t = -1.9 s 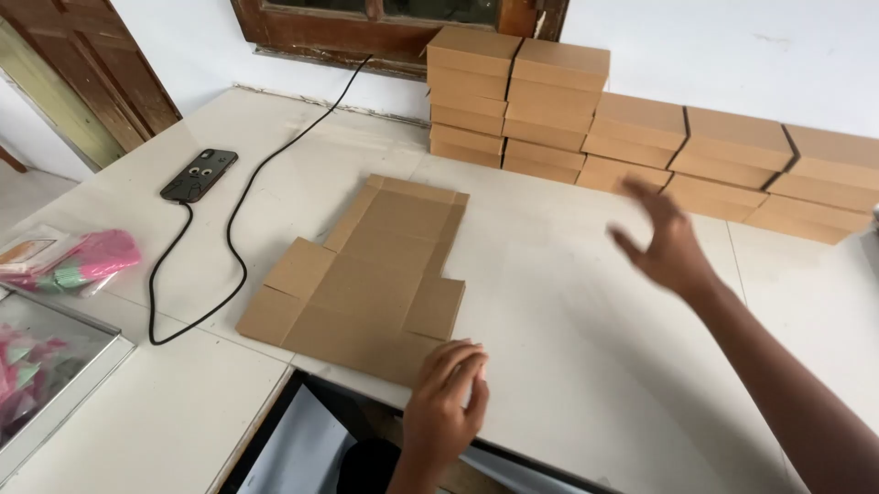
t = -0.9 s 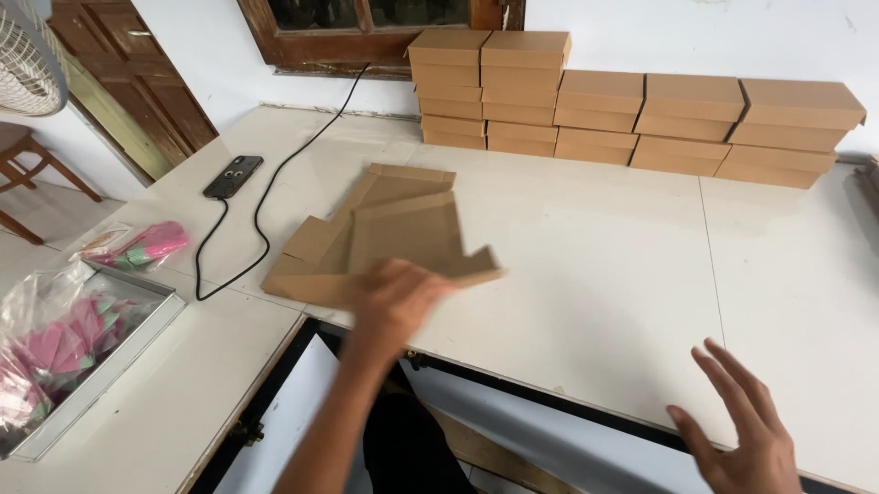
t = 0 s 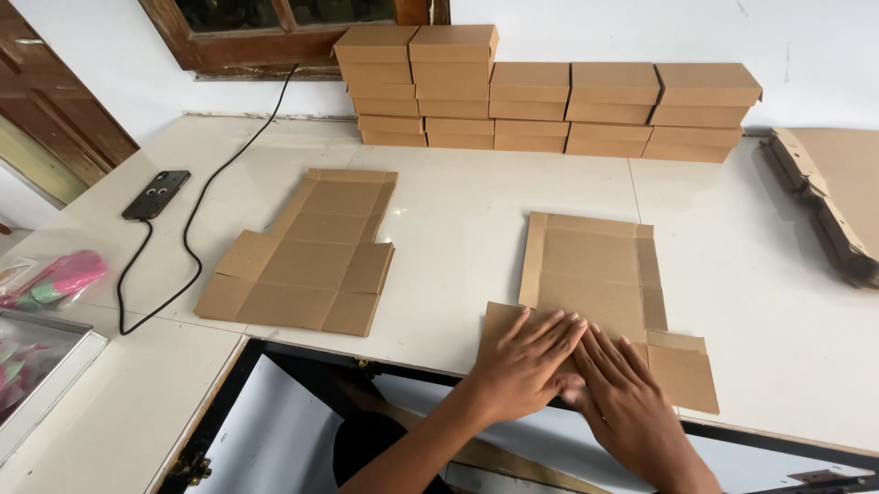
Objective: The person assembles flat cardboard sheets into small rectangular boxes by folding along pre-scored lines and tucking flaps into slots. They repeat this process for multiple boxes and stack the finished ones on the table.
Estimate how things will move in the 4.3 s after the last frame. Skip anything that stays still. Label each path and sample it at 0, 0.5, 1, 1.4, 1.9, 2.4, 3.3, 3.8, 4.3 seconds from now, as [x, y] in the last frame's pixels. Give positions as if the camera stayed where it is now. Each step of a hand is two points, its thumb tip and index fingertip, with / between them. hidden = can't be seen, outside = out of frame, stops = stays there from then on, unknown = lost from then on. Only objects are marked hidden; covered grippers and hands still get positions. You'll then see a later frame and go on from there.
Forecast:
flat brown cardboard box blank: [593, 313] [591, 307] [591, 304] [583, 303] [578, 281] [583, 288] [585, 290] [580, 288] [579, 302]
left hand: [579, 382]/[584, 326] [591, 390]/[572, 321] [578, 421]/[580, 319] [541, 372]/[562, 354] [536, 294]/[526, 260] [540, 293]/[535, 263] [595, 311]/[596, 278] [572, 319]/[558, 286] [588, 410]/[589, 321]
right hand: [567, 393]/[571, 334] [566, 406]/[577, 333] [572, 406]/[587, 319] [622, 386]/[614, 363] [609, 297]/[606, 277] [637, 312]/[643, 275] [594, 312]/[595, 272] [613, 314]/[620, 278] [616, 379]/[592, 344]

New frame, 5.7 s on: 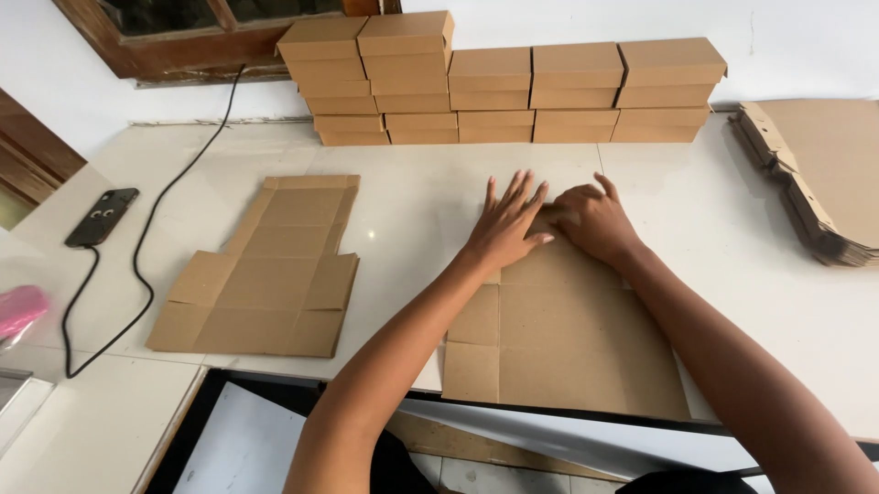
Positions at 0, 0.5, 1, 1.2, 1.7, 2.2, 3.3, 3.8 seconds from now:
flat brown cardboard box blank: [560, 313] [558, 307] [560, 308] [562, 311] [579, 314] [566, 297] [553, 292] [551, 291]
left hand: [553, 236]/[550, 185] [529, 225]/[509, 199] [516, 217]/[515, 217] [513, 216]/[509, 196] [509, 221]/[500, 212] [504, 213]/[504, 204] [554, 260]/[540, 227] [545, 264]/[532, 213]
right hand: [551, 224]/[551, 205] [568, 226]/[573, 206] [585, 207]/[589, 206] [579, 211]/[587, 209] [572, 213]/[575, 197] [596, 206]/[594, 205] [562, 274]/[550, 246] [534, 245]/[540, 213]

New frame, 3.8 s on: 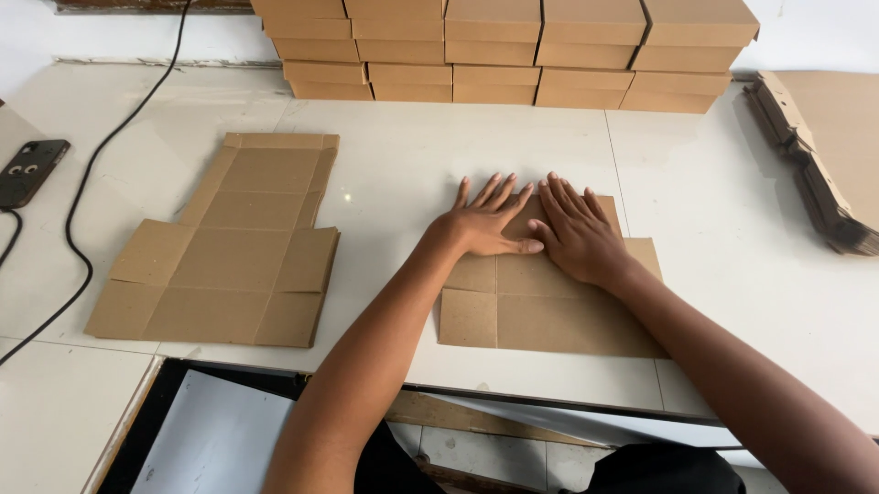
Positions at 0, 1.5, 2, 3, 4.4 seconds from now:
flat brown cardboard box blank: [549, 274] [556, 279] [558, 270] [556, 255] [560, 259]
left hand: [546, 246]/[532, 188] [560, 216]/[553, 184] [533, 222]/[537, 202] [457, 268]/[424, 265] [552, 404]/[537, 342]
right hand: [533, 223]/[541, 187] [557, 227]/[555, 189] [604, 187]/[621, 155] [533, 276]/[519, 226] [520, 327]/[504, 250]

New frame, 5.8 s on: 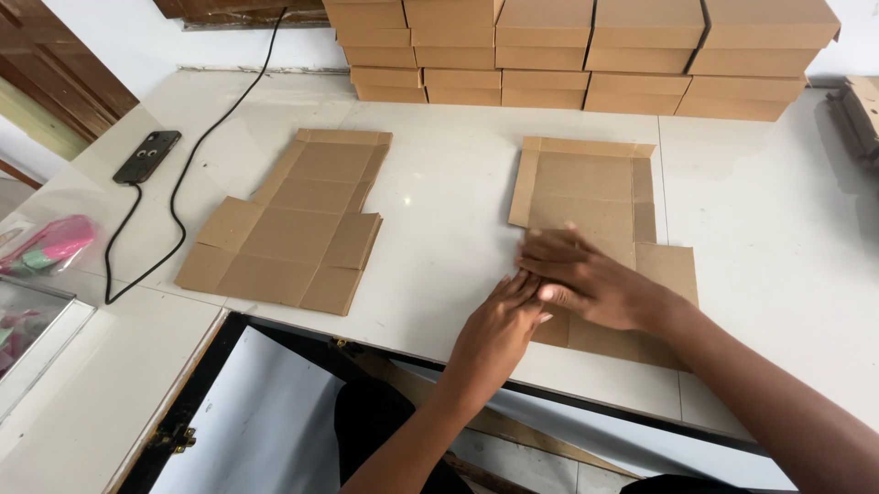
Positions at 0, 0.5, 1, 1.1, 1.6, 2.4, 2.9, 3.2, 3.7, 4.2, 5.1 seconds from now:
left hand: [556, 310]/[554, 285] [553, 325]/[550, 291] [551, 287]/[514, 218] [548, 282]/[501, 222] [561, 276]/[538, 233] [560, 289]/[538, 238] [538, 215]/[500, 178] [535, 215]/[534, 179] [538, 211]/[542, 187] [537, 210]/[539, 186] [535, 169]/[542, 142]
right hand: [533, 288]/[517, 261] [540, 286]/[519, 268] [541, 258]/[530, 225] [543, 260]/[539, 217] [542, 253]/[532, 219] [536, 219]/[527, 210] [535, 210]/[544, 177] [537, 204]/[554, 165] [531, 204]/[534, 178] [531, 179]/[533, 158] [549, 241]/[539, 186]

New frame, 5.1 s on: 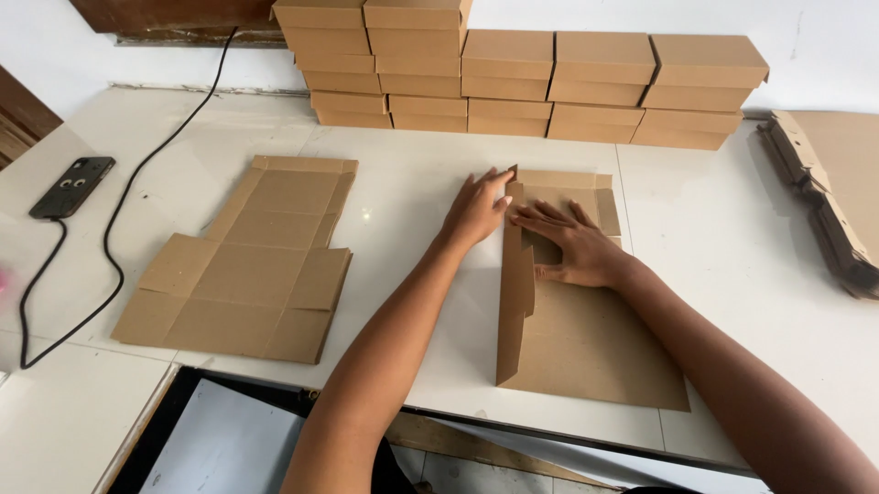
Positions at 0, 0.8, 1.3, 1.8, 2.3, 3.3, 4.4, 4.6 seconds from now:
flat brown cardboard box blank: [574, 285] [577, 292] [583, 289] [588, 296] stops
left hand: [507, 198]/[513, 171] [526, 190]/[525, 173] [537, 199]/[528, 177] [554, 211]/[547, 189] [561, 213]/[563, 192] [587, 211]/[579, 192] [591, 221]/[583, 188] [589, 221]/[597, 176]
right hand: [526, 273]/[514, 217] [524, 267]/[518, 221] [598, 206]/[618, 184] [602, 198]/[582, 184] [583, 202]/[585, 195] [634, 193]/[625, 168] [602, 211]/[604, 190] [599, 208]/[593, 198]

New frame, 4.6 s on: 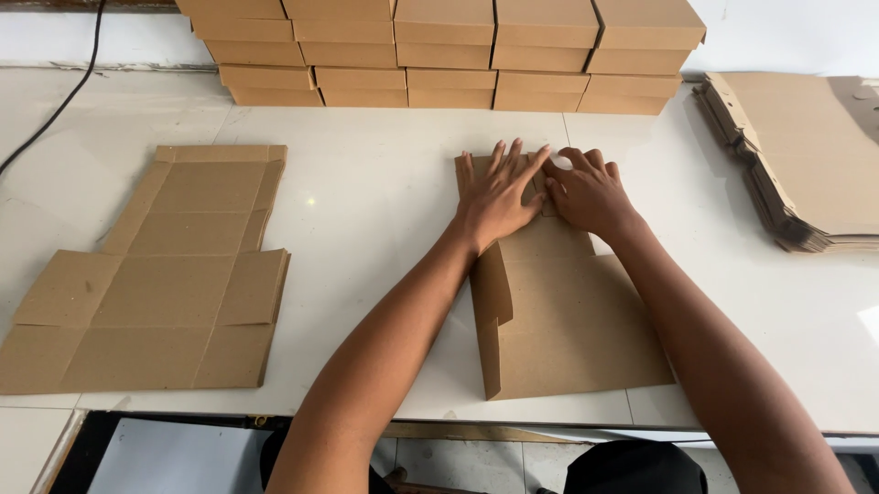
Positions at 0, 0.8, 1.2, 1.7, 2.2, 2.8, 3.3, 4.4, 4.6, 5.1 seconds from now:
flat brown cardboard box blank: [549, 274] [553, 272] [552, 273] [546, 275] [546, 276] [545, 274] [539, 277] [543, 280] [532, 280] [532, 280]
left hand: [544, 198]/[548, 149] [545, 193]/[544, 162] [550, 192]/[556, 174] [562, 211]/[563, 177] [560, 216]/[561, 178] [571, 225]/[565, 183] [576, 252]/[579, 206] [569, 254]/[578, 202] [569, 254]/[579, 203] [576, 255]/[576, 204]
right hand: [552, 182]/[544, 172] [576, 248]/[565, 209] [568, 242]/[562, 219] [568, 245]/[562, 220] [575, 309]/[587, 264] [566, 298]/[567, 270] [564, 301]/[571, 261] [631, 369]/[642, 314] [638, 326]/[625, 311] [551, 363]/[594, 302]

